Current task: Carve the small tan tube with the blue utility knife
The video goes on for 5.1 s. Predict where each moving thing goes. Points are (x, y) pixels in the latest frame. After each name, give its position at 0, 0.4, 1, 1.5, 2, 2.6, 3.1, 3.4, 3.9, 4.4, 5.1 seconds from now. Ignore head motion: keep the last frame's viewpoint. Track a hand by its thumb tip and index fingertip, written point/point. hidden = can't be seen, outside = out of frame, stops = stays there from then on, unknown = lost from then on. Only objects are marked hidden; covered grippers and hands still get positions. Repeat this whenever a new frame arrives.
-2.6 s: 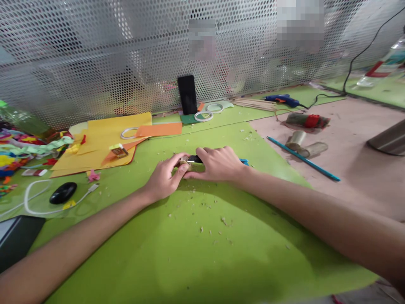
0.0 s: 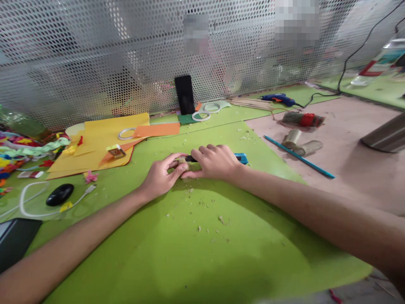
small tan tube: (180, 163) (181, 164) (181, 164) (181, 165) (180, 163) (175, 175) (177, 172) (177, 172) stops
left hand: (187, 167)/(186, 155) (188, 169)/(187, 156) (187, 170)/(185, 155) (187, 170)/(187, 156) (185, 167)/(186, 154) (175, 159)/(182, 166) (184, 176)/(189, 163) (182, 176)/(185, 167) (188, 176)/(185, 162) (192, 176)/(185, 163) (192, 176)/(184, 164)
right hand: (184, 173)/(196, 156) (184, 173)/(197, 159) (181, 176)/(194, 158) (183, 174)/(194, 160) (183, 174)/(194, 159) (188, 179)/(199, 162) (189, 175)/(196, 163) (189, 179)/(199, 164) (188, 181)/(198, 162) (188, 174)/(197, 162) (187, 175)/(198, 161)

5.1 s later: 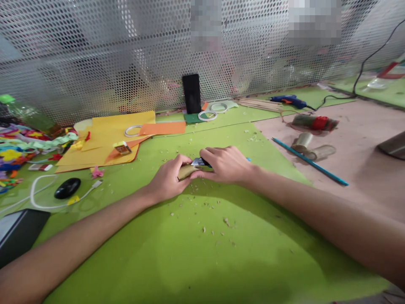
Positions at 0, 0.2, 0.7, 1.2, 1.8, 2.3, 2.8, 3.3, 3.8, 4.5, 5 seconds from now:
left hand: (198, 176)/(191, 164) (198, 177)/(190, 164) (196, 175)/(190, 164) (198, 177)/(189, 168) (198, 175)/(189, 164) (199, 181)/(190, 172) (199, 188)/(191, 175) (198, 186)/(191, 176) (198, 176)/(194, 160) (198, 177)/(196, 160) (197, 175)/(197, 158)
right hand: (193, 175)/(204, 161) (193, 176)/(203, 162) (192, 174)/(202, 163) (192, 177)/(202, 162) (192, 173)/(205, 164) (194, 181)/(204, 166) (196, 189)/(204, 169) (196, 186)/(206, 170) (194, 174)/(205, 161) stops

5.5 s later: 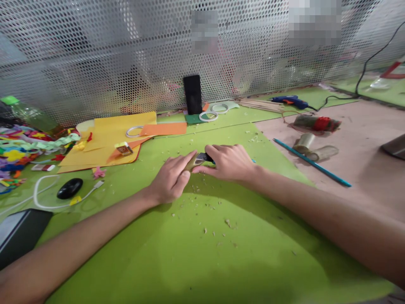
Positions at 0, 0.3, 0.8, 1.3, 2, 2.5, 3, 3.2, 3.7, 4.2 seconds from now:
small tan tube: (190, 165) (190, 162) (186, 169) (188, 174) stops
left hand: (191, 172)/(198, 152) (191, 171)/(195, 149) (201, 179)/(195, 155) (201, 182)/(192, 168) stops
right hand: (195, 168)/(209, 156) (196, 165)/(209, 155) (195, 172)/(207, 158) (194, 181)/(204, 164) (193, 179)/(202, 163) (193, 179)/(203, 162) (193, 179)/(200, 162) (191, 178)/(201, 163) (192, 175)/(202, 165) (192, 177)/(205, 167)

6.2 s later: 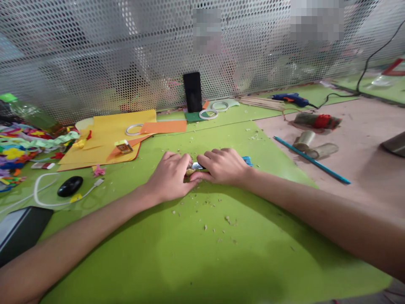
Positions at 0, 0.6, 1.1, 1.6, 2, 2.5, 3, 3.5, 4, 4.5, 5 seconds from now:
left hand: (200, 179)/(189, 170) (198, 180)/(187, 171) (199, 180)/(189, 169) (199, 180)/(188, 170) (198, 179)/(189, 169) (195, 179)/(187, 172) (197, 179)/(187, 172) (198, 179)/(188, 172) (198, 178)/(189, 170) (193, 170)/(187, 164) (192, 169)/(186, 164)
right hand: (193, 176)/(203, 163) (193, 177)/(203, 160) (192, 175)/(203, 162) (192, 175)/(203, 165) (192, 176)/(204, 164) (192, 177)/(202, 158) (192, 176)/(202, 159) (192, 176)/(203, 162) (191, 175)/(203, 165) (198, 171)/(203, 163) (209, 172)/(211, 171)

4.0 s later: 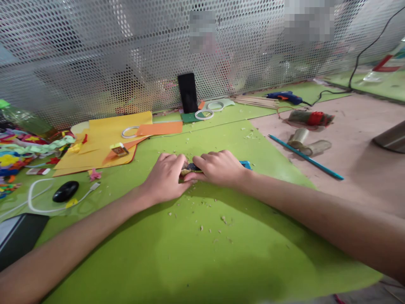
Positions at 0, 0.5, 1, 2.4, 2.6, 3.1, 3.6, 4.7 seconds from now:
blue utility knife: (218, 166) (218, 167) (217, 167) (221, 175) (221, 176) (222, 176) (219, 179) (220, 179)
small tan tube: (184, 172) (183, 170) (183, 171) (185, 176) (185, 177) (185, 178) (184, 180) (186, 189)
left hand: (194, 179)/(185, 171) (189, 171)/(183, 165) (188, 169)/(182, 165) (188, 178)/(191, 165) (193, 183)/(192, 168) (196, 190)/(193, 168) (192, 178)/(188, 172) (186, 181)/(179, 182)
right hand: (187, 176)/(199, 165) (193, 172)/(199, 164) (205, 172)/(207, 171) (205, 181)/(212, 182) (207, 183)/(213, 184) (205, 182)/(213, 182) (205, 185)/(211, 187) (208, 185)/(211, 185)

